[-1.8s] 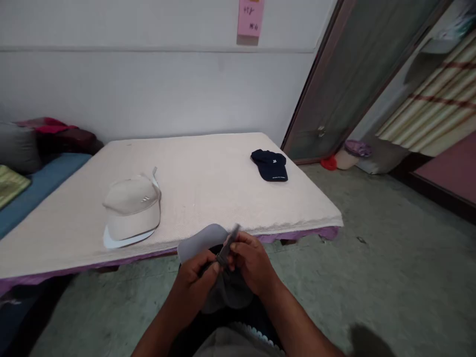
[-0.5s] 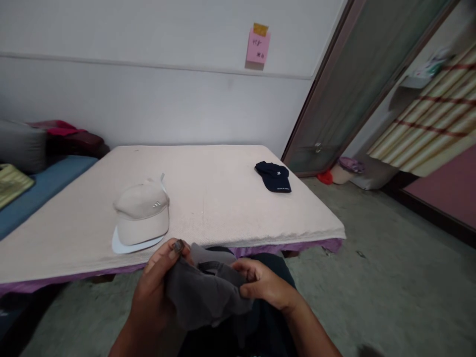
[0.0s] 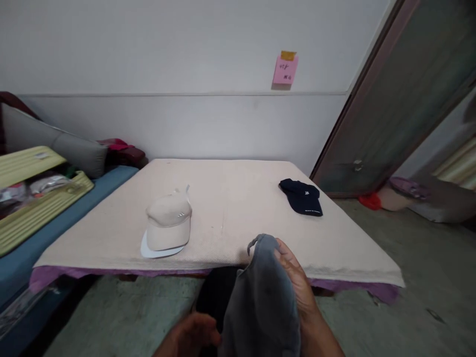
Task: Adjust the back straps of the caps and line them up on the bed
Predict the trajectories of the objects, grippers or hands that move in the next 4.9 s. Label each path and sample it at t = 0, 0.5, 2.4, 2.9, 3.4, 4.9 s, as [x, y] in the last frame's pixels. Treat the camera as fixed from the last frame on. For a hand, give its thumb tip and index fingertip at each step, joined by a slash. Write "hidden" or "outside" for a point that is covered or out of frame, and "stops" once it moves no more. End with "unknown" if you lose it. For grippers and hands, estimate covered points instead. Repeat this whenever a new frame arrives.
gray cap with white script: [262, 300] [233, 299] [172, 207] stops
navy baseball cap: [301, 196] [301, 196] [301, 196] [305, 192] [285, 204] [264, 304]
left hand: [198, 350]/[218, 316] [200, 303]/[207, 298] unknown
right hand: [273, 250]/[268, 240] [263, 243]/[260, 241] [286, 235]/[287, 234] [315, 209]/[312, 208] [297, 226]/[299, 230] [273, 283]/[263, 269]

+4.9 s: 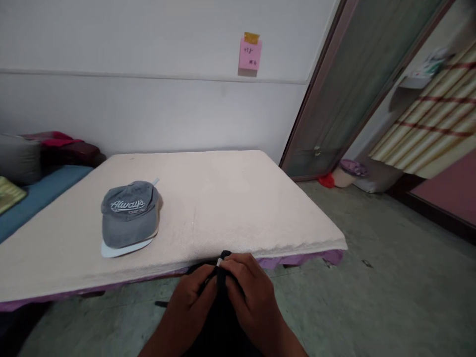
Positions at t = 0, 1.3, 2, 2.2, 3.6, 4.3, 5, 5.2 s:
navy baseball cap: [220, 302] [194, 311] [197, 288] [164, 232] [127, 213] stops
left hand: [220, 278]/[229, 278] [177, 243]/[180, 239] [163, 261]/[168, 261] [132, 211]/[136, 208] [138, 285]/[141, 291] [180, 261]/[180, 272] [122, 185]/[170, 221] [131, 192]/[173, 228]
right hand: [231, 279]/[220, 266] [243, 295]/[234, 286] [239, 253]/[232, 246] [234, 254]/[227, 251] [215, 271]/[213, 270] [229, 258]/[228, 266] [283, 162]/[247, 200] [287, 161]/[250, 203]

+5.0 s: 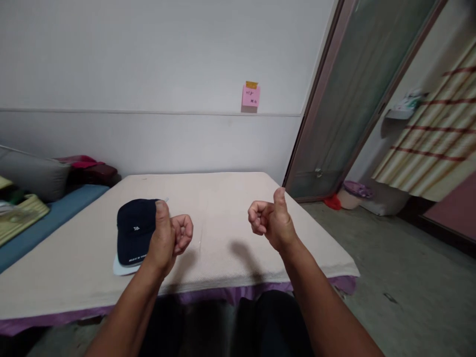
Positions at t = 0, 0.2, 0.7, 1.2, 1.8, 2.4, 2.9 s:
left hand: [158, 203]/[190, 235] [164, 209]/[192, 241] [160, 211]/[186, 243] [162, 264]/[162, 275] [178, 289]/[184, 289] [179, 268]/[181, 272] [141, 252]/[132, 253]
right hand: [282, 187]/[254, 219] [284, 187]/[256, 221] [278, 189]/[253, 224] [239, 251]/[237, 253] [237, 249]/[234, 250] [205, 242]/[202, 244] [203, 244]/[200, 247]

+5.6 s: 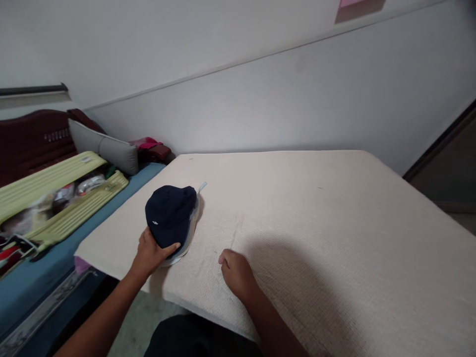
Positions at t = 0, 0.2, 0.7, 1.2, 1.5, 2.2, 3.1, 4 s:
navy baseball cap: hidden hidden [171, 213] [172, 215] [170, 215] [254, 248] [249, 283] [252, 289]
right hand: [228, 263]/[221, 265] [228, 264]/[222, 266] [230, 266]/[222, 268] [229, 265]/[222, 268] [230, 265]/[222, 267] [272, 230]/[266, 227] [283, 259]/[279, 257] [275, 252]/[274, 242]

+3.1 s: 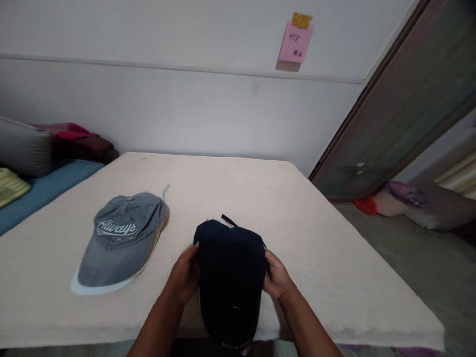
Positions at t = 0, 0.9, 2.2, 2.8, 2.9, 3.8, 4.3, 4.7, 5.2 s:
navy baseball cap: [231, 280] [237, 285] [244, 303] [245, 302] [247, 302] [251, 306] stops
left hand: [205, 243]/[210, 242] [210, 258]/[212, 243] [240, 251]/[243, 254] [239, 253]/[239, 258] [242, 253]/[242, 257] [248, 255]/[246, 261] [249, 254]/[246, 260] [249, 255]/[245, 259] [251, 258]/[249, 262]
right hand: [258, 249]/[254, 249] [258, 242]/[256, 234] [254, 239]/[249, 252] [256, 258]/[258, 275] [257, 259]/[259, 275] [259, 253]/[261, 263] [260, 250]/[263, 260] [257, 253]/[260, 264] [258, 254]/[262, 265]

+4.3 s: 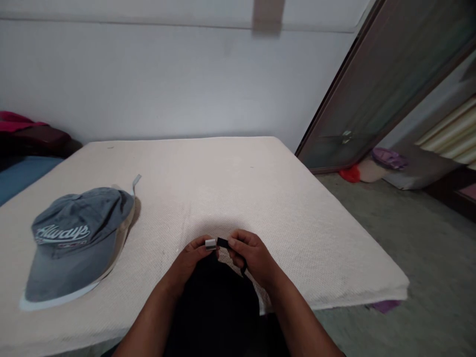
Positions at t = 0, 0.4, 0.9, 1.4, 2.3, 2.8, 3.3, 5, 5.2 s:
navy baseball cap: [216, 300] [216, 301] [218, 302] [219, 301] [223, 305] [228, 309] [228, 309] [217, 286] [216, 283]
left hand: [216, 245]/[215, 251] [216, 246]/[213, 249] [219, 248]/[217, 252] [218, 247]/[221, 249] [223, 259]/[224, 257] [228, 262]/[234, 257] [224, 252]/[227, 258] unknown
right hand: [229, 238]/[232, 249] [226, 242]/[229, 253] [225, 244]/[231, 254] [228, 242]/[221, 245] [227, 254]/[222, 248] [227, 260]/[223, 253] [227, 258]/[224, 254] [242, 240]/[241, 246] [244, 236]/[243, 244]

